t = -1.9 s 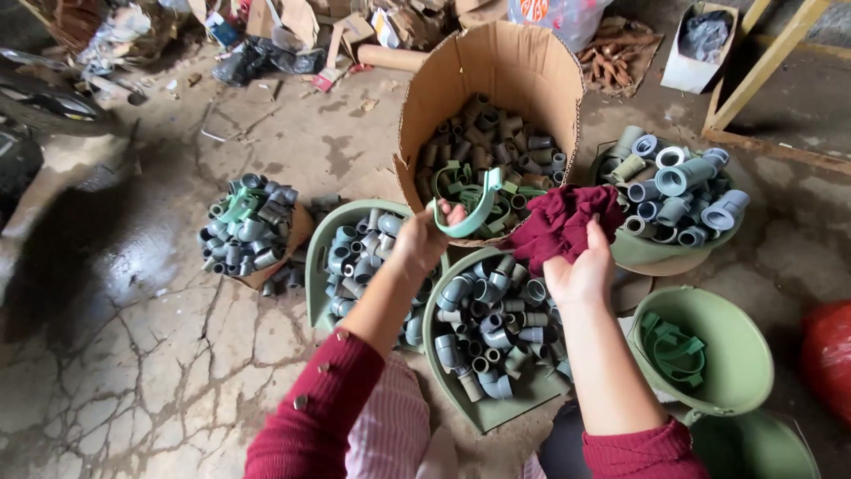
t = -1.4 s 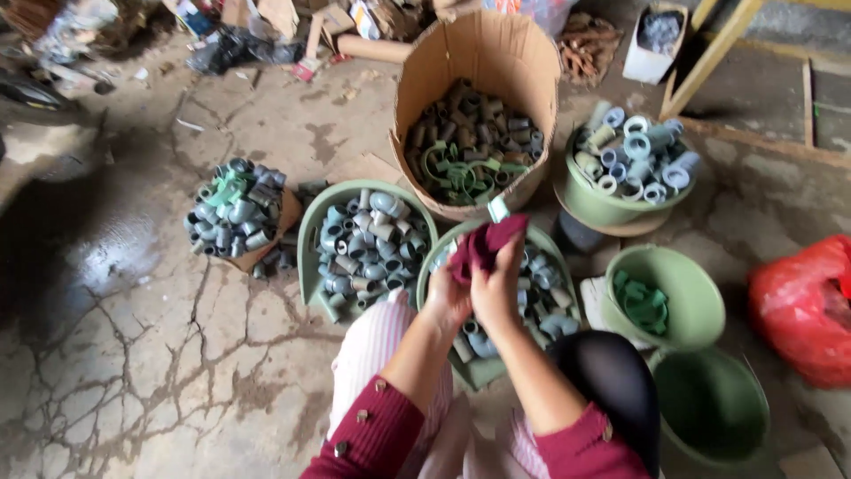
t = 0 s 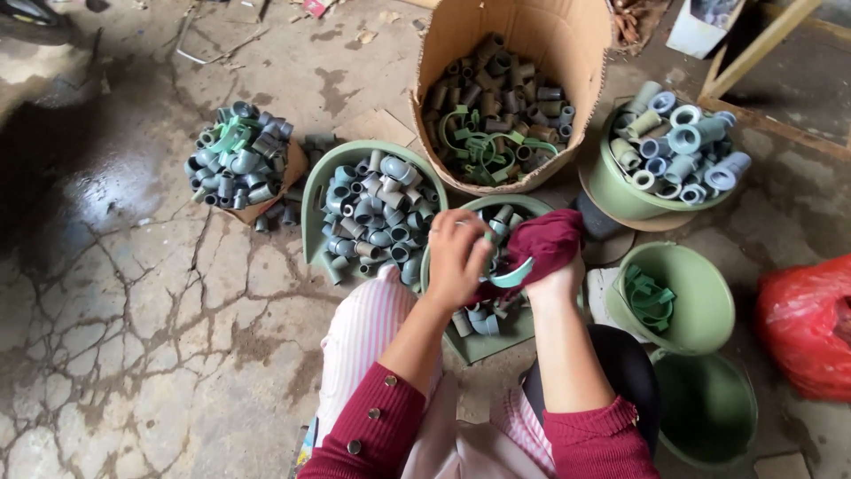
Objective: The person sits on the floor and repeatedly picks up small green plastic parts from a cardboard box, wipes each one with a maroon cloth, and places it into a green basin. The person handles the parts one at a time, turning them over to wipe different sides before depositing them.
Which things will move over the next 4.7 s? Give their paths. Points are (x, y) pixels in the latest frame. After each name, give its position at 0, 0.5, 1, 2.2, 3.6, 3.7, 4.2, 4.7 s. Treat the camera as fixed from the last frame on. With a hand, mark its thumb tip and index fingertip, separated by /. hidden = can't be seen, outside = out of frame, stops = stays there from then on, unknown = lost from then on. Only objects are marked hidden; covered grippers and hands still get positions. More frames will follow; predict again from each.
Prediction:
maroon cloth: (545, 241) (552, 231) (501, 244) (494, 232) (495, 247) (493, 247) (507, 242) (490, 235)
curved green plastic clamp: (509, 277) (486, 230) (471, 243) hidden (453, 235) (466, 243) (470, 226) (453, 220)
left hand: (488, 239)/(488, 237) (460, 225)/(467, 254) (473, 225)/(463, 249) (450, 204)/(463, 194) (419, 197)/(441, 219) (458, 217)/(462, 228) (437, 196)/(448, 207) (435, 202)/(447, 219)
right hand: (541, 205)/(533, 211) (600, 196)/(575, 197) (506, 239)/(512, 227) (474, 256)/(487, 243) (478, 257)/(477, 242) (473, 257)/(477, 249) (493, 245)/(491, 226) (474, 241)/(474, 231)

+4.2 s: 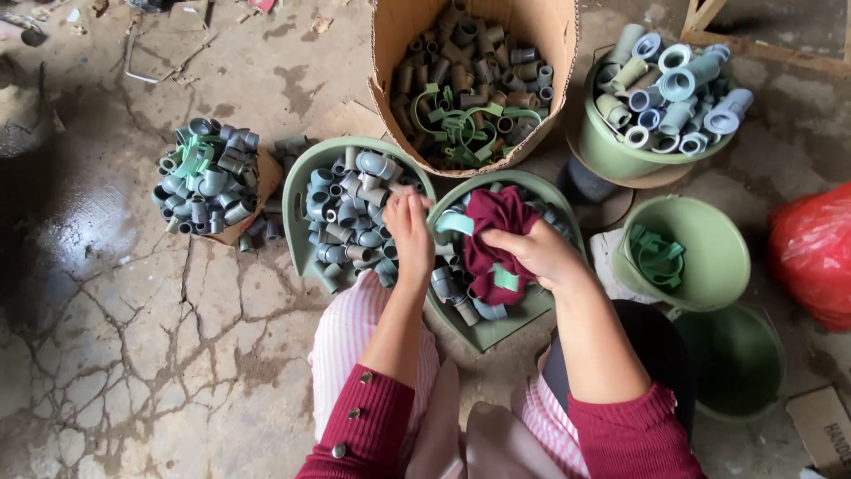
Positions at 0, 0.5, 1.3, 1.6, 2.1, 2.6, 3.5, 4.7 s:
maroon cloth: (499, 237) (479, 232) (494, 223) (496, 216) (500, 207) (509, 214) (495, 250) (532, 178)
curved green plastic clamp: (456, 224) (437, 217) (436, 200) (471, 231) (450, 192) (465, 209) (453, 193) (480, 209)
left hand: (413, 196)/(428, 206) (413, 201)/(430, 217) (389, 195)/(411, 227) (451, 211)/(456, 251) (418, 199)/(439, 225) (448, 210)/(463, 223) (449, 217)/(449, 203) (465, 228)/(479, 200)
right hand: (483, 242)/(479, 220) (461, 241)/(460, 231) (478, 243)/(493, 233) (484, 230)/(498, 227) (463, 214)/(507, 172) (499, 200)/(506, 200) (512, 238)/(494, 220) (518, 194)/(531, 157)

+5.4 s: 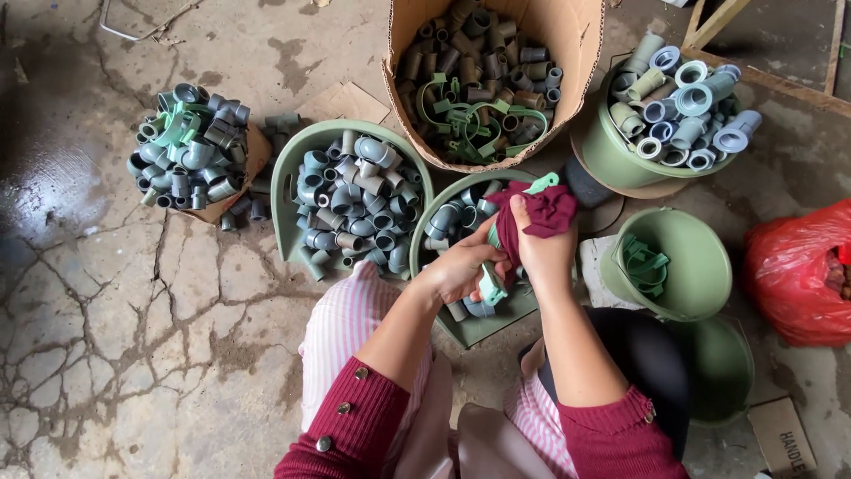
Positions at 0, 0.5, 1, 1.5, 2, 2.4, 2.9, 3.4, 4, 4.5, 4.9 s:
maroon cloth: (536, 213) (547, 214) (515, 225) (576, 214) (569, 205) (642, 196) (564, 182) (625, 120) (571, 143) (604, 157) (611, 157)
curved green plastic clamp: (496, 237) (510, 224) (519, 198) (524, 239) (491, 245) (502, 257) (646, 271) stops
curved green plastic clamp: hidden hidden hidden hidden hidden hidden hidden hidden (475, 113) (502, 115) (510, 109)
left hand: (504, 256)/(503, 214) (501, 249)/(509, 218) (486, 241)/(497, 219) (539, 266)/(543, 290) (526, 251)/(510, 290) (521, 294)/(508, 292) (652, 305)/(643, 256) (525, 179)/(529, 175) (473, 137)/(473, 140) (485, 128)/(493, 103) (496, 102)/(491, 88)
right hand: (518, 206)/(536, 192) (546, 187)/(571, 179) (483, 217)/(495, 213) (559, 215)/(579, 193) (584, 196)/(588, 173) (625, 198)/(653, 185) (571, 167)/(584, 159) (613, 148)/(632, 107) (572, 125)/(569, 128) (607, 139)/(606, 137) (617, 134)/(611, 133)

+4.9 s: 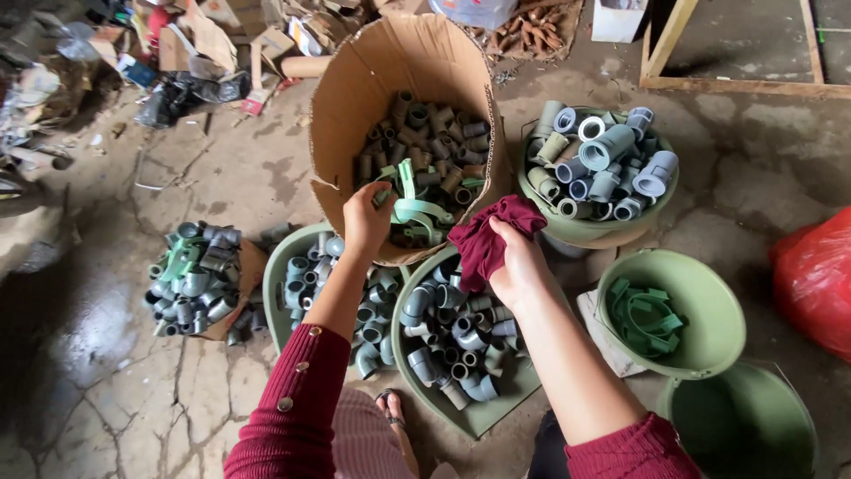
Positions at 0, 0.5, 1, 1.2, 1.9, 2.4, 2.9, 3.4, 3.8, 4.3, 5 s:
maroon cloth: (492, 234) (469, 241) (378, 315) (421, 290) (423, 310) (363, 357) (355, 369) (370, 350) (398, 323) (394, 319) (418, 311)
curved green plastic clamp: (412, 200) (387, 198) (389, 285) (390, 332) (350, 324) (371, 294) (382, 304) (340, 303) (328, 310) (327, 311) (348, 320)
left hand: (395, 197)/(388, 186) (396, 231)/(399, 221) (367, 288)/(383, 285) (358, 315)/(369, 321) (354, 334)/(352, 307) (351, 304)/(365, 305) (366, 303)/(371, 311) (367, 306)/(364, 323) (337, 325)/(337, 300) (311, 331)/(328, 302) (330, 321)/(344, 296)
right hand: (485, 214)/(489, 210) (471, 217)/(477, 215) (371, 323)/(368, 266) (402, 288)/(420, 297) (382, 323)/(389, 306) (353, 358)/(352, 321) (343, 381)/(323, 327) (344, 362)/(337, 321) (392, 330)/(399, 302) (375, 340)/(376, 294) (431, 282)/(403, 292)

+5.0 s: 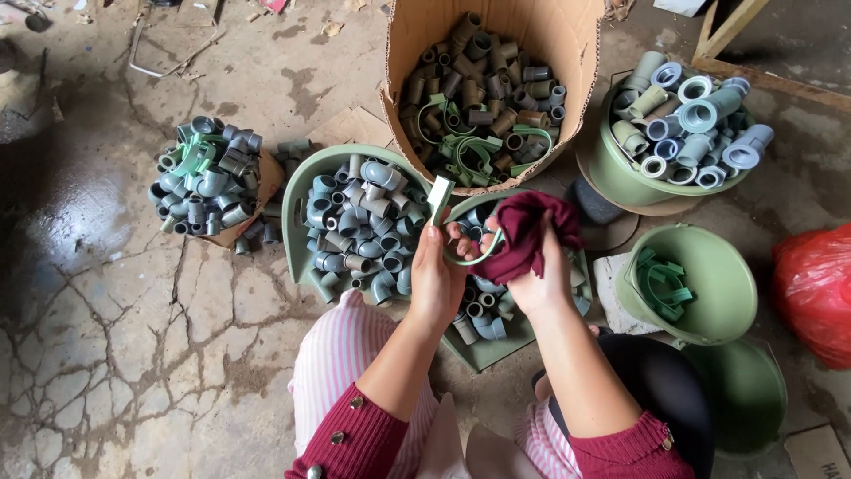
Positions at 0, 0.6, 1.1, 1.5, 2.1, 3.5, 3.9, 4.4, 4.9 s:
maroon cloth: (529, 233) (519, 241) (501, 241) (482, 266) (536, 240) (509, 247) (522, 241) stops
curved green plastic clamp: (449, 233) (449, 217) (474, 206) (495, 190) (478, 234) (466, 249) (488, 241) (430, 233) (435, 214)
left hand: (433, 230)/(446, 208) (464, 236)/(466, 218) (453, 222)/(454, 196) (446, 224)/(457, 208) (443, 224)/(454, 211) (452, 226)/(468, 249) (502, 276)/(467, 274) (485, 274)/(477, 267) (477, 263)/(477, 261)
right hand: (551, 206)/(515, 212) (479, 233)/(492, 215) (494, 251)/(500, 246) (485, 265)/(473, 242) (527, 220)/(511, 211) (488, 232)/(494, 221) (517, 222)/(506, 233) (494, 221)/(506, 217) (498, 227)/(510, 227)

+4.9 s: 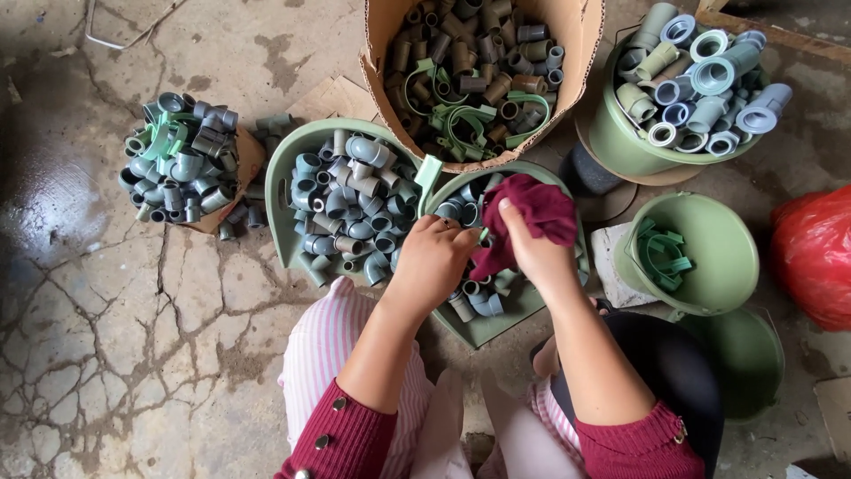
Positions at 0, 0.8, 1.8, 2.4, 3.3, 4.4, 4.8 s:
maroon cloth: (529, 216) (539, 224) (482, 267) (468, 270) (476, 273) (516, 229) (548, 218)
curved green plastic clamp: (428, 193) (472, 214) (453, 224) (447, 210) (491, 221) (511, 242) (506, 236)
left hand: (475, 244)/(475, 241) (460, 216)/(465, 208) (429, 202)/(448, 193) (423, 192)/(445, 184) (446, 205)/(464, 211) (493, 238)/(496, 229) (496, 261)/(496, 236)
right hand: (498, 205)/(510, 204) (494, 229)/(500, 211) (458, 279)/(465, 255) (452, 289)/(454, 264) (466, 287)/(468, 267) (522, 220)/(520, 199) (551, 200)/(540, 178)

